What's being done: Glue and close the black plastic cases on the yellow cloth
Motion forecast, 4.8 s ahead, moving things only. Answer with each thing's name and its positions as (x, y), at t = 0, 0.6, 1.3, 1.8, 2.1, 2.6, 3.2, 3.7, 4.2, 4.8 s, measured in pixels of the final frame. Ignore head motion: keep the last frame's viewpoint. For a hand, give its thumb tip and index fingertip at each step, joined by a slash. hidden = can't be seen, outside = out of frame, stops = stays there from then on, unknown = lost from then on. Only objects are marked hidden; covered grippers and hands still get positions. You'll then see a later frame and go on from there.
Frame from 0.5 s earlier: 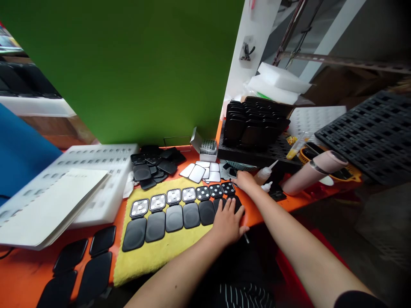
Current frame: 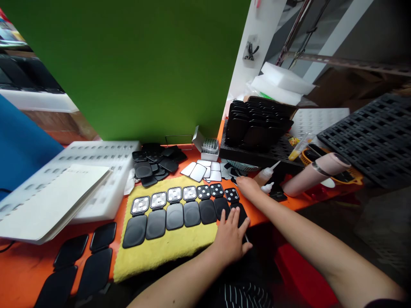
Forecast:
black square insert plate: (234, 181) (234, 182) (239, 197) (234, 199) stops
left hand: (257, 247)/(251, 218) (251, 249)/(249, 223) (251, 246)/(248, 221) (251, 245)/(249, 221) (251, 244)/(249, 221) (251, 244)/(249, 221) (251, 243)/(248, 221) (251, 245)/(248, 221) (252, 248)/(250, 221) (235, 223)/(231, 207)
right hand: (241, 182)/(239, 184) (243, 184)/(238, 177) (243, 197)/(246, 199) (239, 199)/(241, 202) (239, 198)/(240, 201) (239, 199)/(241, 202) (238, 198)/(241, 201) (237, 211)/(231, 205) (243, 184)/(241, 183) (232, 187)/(237, 179)

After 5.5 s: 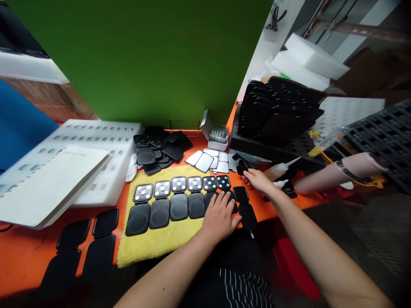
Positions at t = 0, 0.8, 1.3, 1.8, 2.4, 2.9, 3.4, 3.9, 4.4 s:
black square insert plate: (242, 170) (223, 182) stops
black square insert plate: hidden hidden hidden hidden hidden hidden (251, 173) (246, 178) (209, 182)
right hand: (244, 172)/(243, 178) (227, 181)/(230, 184) (226, 182)/(234, 185) (226, 182)/(230, 185) (227, 185)/(224, 183) (221, 191)/(219, 180) (242, 177)/(246, 171) (252, 179)/(249, 181) (215, 182)/(217, 185)

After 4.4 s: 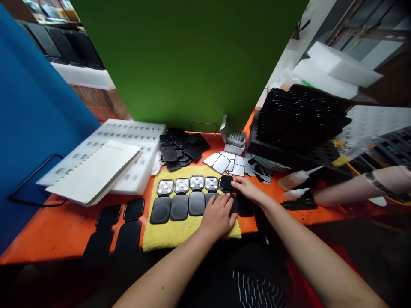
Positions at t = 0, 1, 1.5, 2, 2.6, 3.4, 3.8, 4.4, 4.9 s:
right hand: (232, 182)/(233, 187) (228, 183)/(230, 186) (228, 182)/(231, 187) (228, 182)/(231, 188) (227, 183)/(232, 189) (222, 194)/(220, 184) (231, 188)/(226, 188) (222, 190)/(219, 180) (242, 180)/(239, 178)

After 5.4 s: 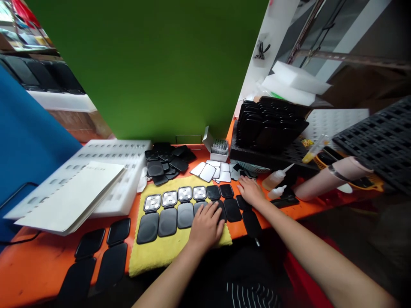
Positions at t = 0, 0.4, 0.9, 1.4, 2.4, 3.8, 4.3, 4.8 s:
black square insert plate: hidden hidden (240, 181) (242, 181) (209, 202) (199, 193) (199, 194) (196, 192)
left hand: (223, 221)/(224, 210) (223, 222)/(226, 213) (221, 222)/(225, 213) (220, 222)/(224, 213) (203, 214)/(205, 211) (208, 223)/(208, 209) stops
right hand: (240, 184)/(238, 178) (235, 188)/(239, 179) (241, 184)/(239, 175) (238, 180)/(243, 177) (210, 201)/(217, 201) (201, 192)/(207, 197) (201, 193)/(207, 196) (197, 201)/(196, 199)

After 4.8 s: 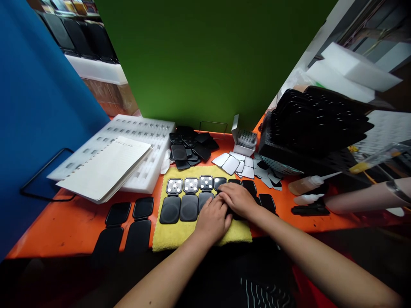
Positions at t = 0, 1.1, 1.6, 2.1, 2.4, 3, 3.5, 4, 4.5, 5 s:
black square insert plate: hidden hidden (267, 178) (234, 196) (236, 207) (212, 184) (207, 183) stops
black square insert plate: hidden hidden (274, 188) (244, 213) (240, 225) hidden hidden hidden hidden hidden
left hand: (231, 216)/(231, 202) (231, 217)/(233, 205) (232, 216)/(237, 208) (240, 206)/(232, 200) (238, 220)/(235, 207) (210, 208)/(213, 210) (206, 213)/(210, 211) (206, 212)/(210, 211) (206, 211)/(210, 212) (207, 210)/(211, 207)
right hand: (222, 193)/(218, 190) (269, 183)/(268, 184) (281, 183)/(276, 186) (247, 203)/(247, 207) (242, 209)/(241, 211) (215, 181)/(220, 186) (208, 180)/(214, 186) (208, 179)/(213, 185) (203, 180)/(214, 182) (208, 196)/(205, 190)

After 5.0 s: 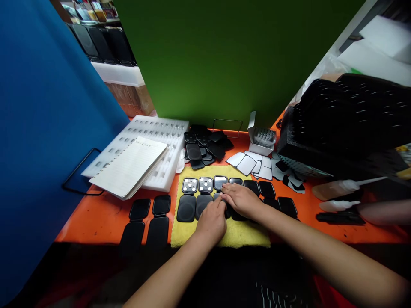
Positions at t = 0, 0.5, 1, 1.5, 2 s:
black square insert plate: hidden (226, 217) (224, 219) (219, 232) (229, 232)
left hand: (222, 211)/(227, 208) (223, 210)/(227, 208) (225, 225)/(221, 210) (214, 233)/(217, 223) (225, 228)/(229, 225)
right hand: (223, 197)/(219, 190) (232, 206)/(229, 203) (230, 217)/(234, 223) (233, 207)/(229, 208) (215, 197)/(214, 188)

